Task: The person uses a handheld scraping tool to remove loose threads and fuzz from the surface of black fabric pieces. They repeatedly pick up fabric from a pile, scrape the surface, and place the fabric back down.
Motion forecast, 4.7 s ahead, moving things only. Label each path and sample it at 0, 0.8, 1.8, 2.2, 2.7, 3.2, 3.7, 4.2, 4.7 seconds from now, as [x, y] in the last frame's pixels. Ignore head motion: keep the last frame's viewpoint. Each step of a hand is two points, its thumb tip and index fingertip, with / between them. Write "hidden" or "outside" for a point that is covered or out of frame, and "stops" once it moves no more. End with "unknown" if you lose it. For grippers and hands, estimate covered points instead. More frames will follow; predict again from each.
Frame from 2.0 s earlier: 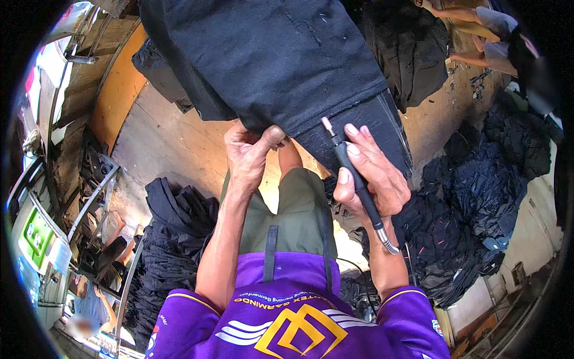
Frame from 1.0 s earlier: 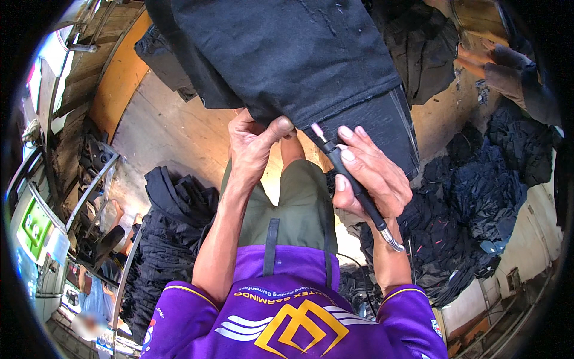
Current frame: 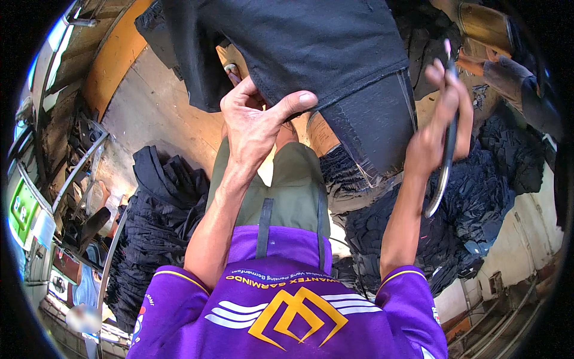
handheld rotary scraping tool with pink tip: [450, 130] [377, 159] [420, 120] [393, 89] [472, 199] [368, 98] [356, 83] [365, 79] [353, 32]
black denim shorts: [296, 47] [302, 53] outside outside [429, 170] [316, 9] outside outside outside
right hand: [445, 87]/[451, 66] [362, 139]/[369, 117] [398, 83]/[428, 77] [397, 61]/[416, 59] [474, 191]/[481, 194] [345, 77]/[377, 64] [289, 53]/[372, 41] [342, 21]/[348, 12] outside

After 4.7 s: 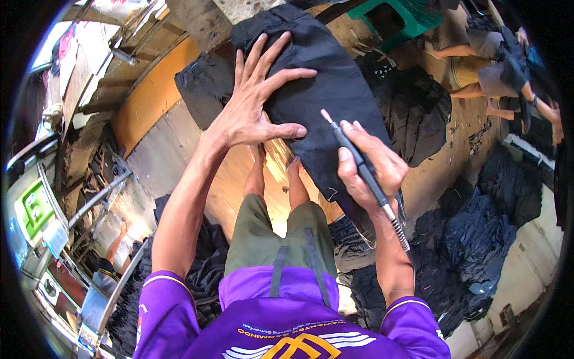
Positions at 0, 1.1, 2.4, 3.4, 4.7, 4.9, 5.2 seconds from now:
handheld rotary scraping tool with pink tip: [362, 171] [336, 155] [347, 173] [346, 168] [376, 208] [379, 227] [363, 232]
black denim shorts: [318, 94] [315, 94] [319, 112] [322, 116] [323, 126] [319, 136] [322, 147]
left hand: [304, 135]/[308, 72] [297, 132]/[307, 78] [301, 139]/[313, 83] [301, 139]/[315, 80] [340, 180]/[308, 150] [328, 186]/[316, 170] [324, 190]/[315, 176]
right hand: [344, 143]/[342, 124] [322, 140]/[318, 120] [337, 159]/[335, 137] [336, 157]/[332, 136] [367, 191]/[372, 174] [370, 211]/[374, 195] [353, 218]/[355, 205]

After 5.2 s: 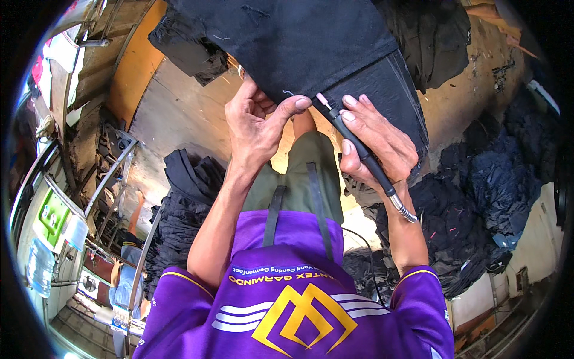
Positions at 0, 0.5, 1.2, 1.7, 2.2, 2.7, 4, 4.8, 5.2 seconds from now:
handheld rotary scraping tool with pink tip: [363, 153] [362, 152] [370, 147] [365, 145] [372, 141] [378, 137] [382, 136] [392, 131] [394, 128]
black denim shorts: [287, 43] [293, 47] [296, 49] [301, 48] [302, 50] stops
left hand: [302, 99]/[287, 83] [300, 98]/[284, 78] [298, 99]/[282, 83] [290, 92]/[288, 84] [292, 92]/[288, 83] [292, 93]/[289, 84] [292, 83]/[290, 71] [292, 80]/[291, 72] [291, 77]/[291, 72]
right hand: [348, 133]/[346, 113] [346, 131]/[344, 109] [360, 125]/[363, 101] [348, 128]/[348, 107] [357, 124]/[357, 100] [369, 120]/[369, 95] [369, 120]/[371, 96] [381, 114]/[386, 88] [386, 111]/[392, 84]

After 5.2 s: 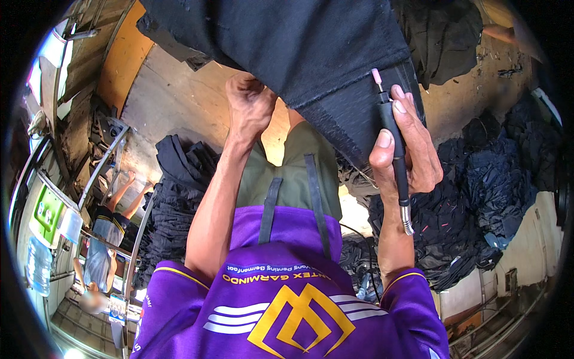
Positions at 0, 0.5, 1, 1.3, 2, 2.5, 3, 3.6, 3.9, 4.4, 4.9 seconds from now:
handheld rotary scraping tool with pink tip: [395, 149] [410, 147] [457, 115] [393, 60] [373, 246] [325, 236] [297, 237] [374, 183] [386, 216] [353, 230] [343, 237]
black denim shorts: [296, 43] [277, 33] outside outside [384, 178] [181, 66] [158, 15] stops
black denim shorts: hidden hidden [383, 156] [383, 156] [383, 156] [383, 156] [383, 156] [381, 156] [394, 173] [377, 162] [386, 165]
right hand: [388, 127]/[399, 98] [412, 125]/[427, 95] [442, 72]/[469, 75] [411, 42]/[421, 36] [386, 235]/[391, 237] [333, 212]/[342, 211] [308, 221]/[314, 216] [381, 173]/[389, 183] [393, 203]/[399, 208] [368, 212]/[382, 223] [353, 220]/[366, 231]

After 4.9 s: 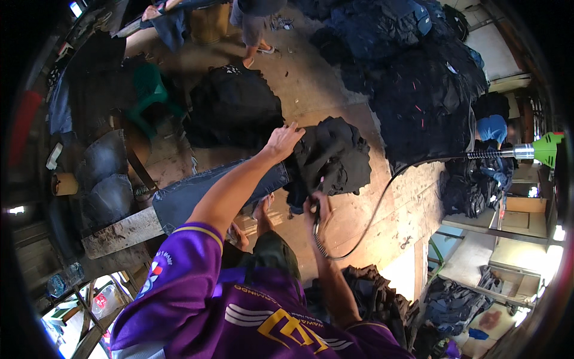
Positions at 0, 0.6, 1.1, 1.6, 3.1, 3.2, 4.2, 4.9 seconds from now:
handheld rotary scraping tool with pink tip: [317, 208] [254, 185] [256, 166] [243, 161] [223, 190] [223, 190] [223, 187] [217, 183]
black denim shorts: [316, 162] [217, 187] [221, 178] [208, 192] [228, 191] [228, 191] hidden [230, 190]
left hand: [290, 142]/[299, 133] [172, 201]/[166, 199] [199, 180]/[201, 171] [203, 200]/[192, 187] [213, 209]/[188, 186] [212, 209]/[188, 186] unknown
right hand: [308, 200]/[314, 192] [238, 186]/[239, 173] [235, 165]/[243, 146] [223, 170]/[225, 150] [217, 191]/[205, 187] [216, 191]/[205, 187] [219, 188]/[209, 184] [210, 185]/[202, 179]

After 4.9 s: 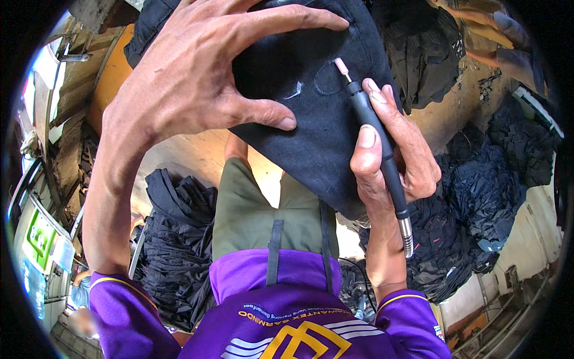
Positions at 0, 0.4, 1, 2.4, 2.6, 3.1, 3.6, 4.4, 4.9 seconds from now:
handheld rotary scraping tool with pink tip: [379, 148] [382, 159] [388, 178] [391, 201] [391, 201] [391, 208] [414, 230] [395, 215] [378, 222]
black denim shorts: [314, 99] [317, 104] [322, 102] [334, 118] [324, 114] [329, 115] [306, 97] [311, 100] [311, 108]
left hand: [300, 128]/[340, 28] [294, 131]/[343, 31] [302, 122]/[339, 27] [297, 116]/[350, 14] [285, 112]/[306, 8] [288, 112]/[310, 6] outside [409, 80]/[409, 65] [412, 80]/[410, 60]
right hand: [368, 124]/[376, 89] [371, 138]/[380, 101] [381, 155]/[388, 122] [381, 180]/[396, 160] [380, 178]/[394, 158] [381, 189]/[396, 169] [412, 224]/[413, 195] [388, 196]/[392, 180] [364, 204]/[364, 193]

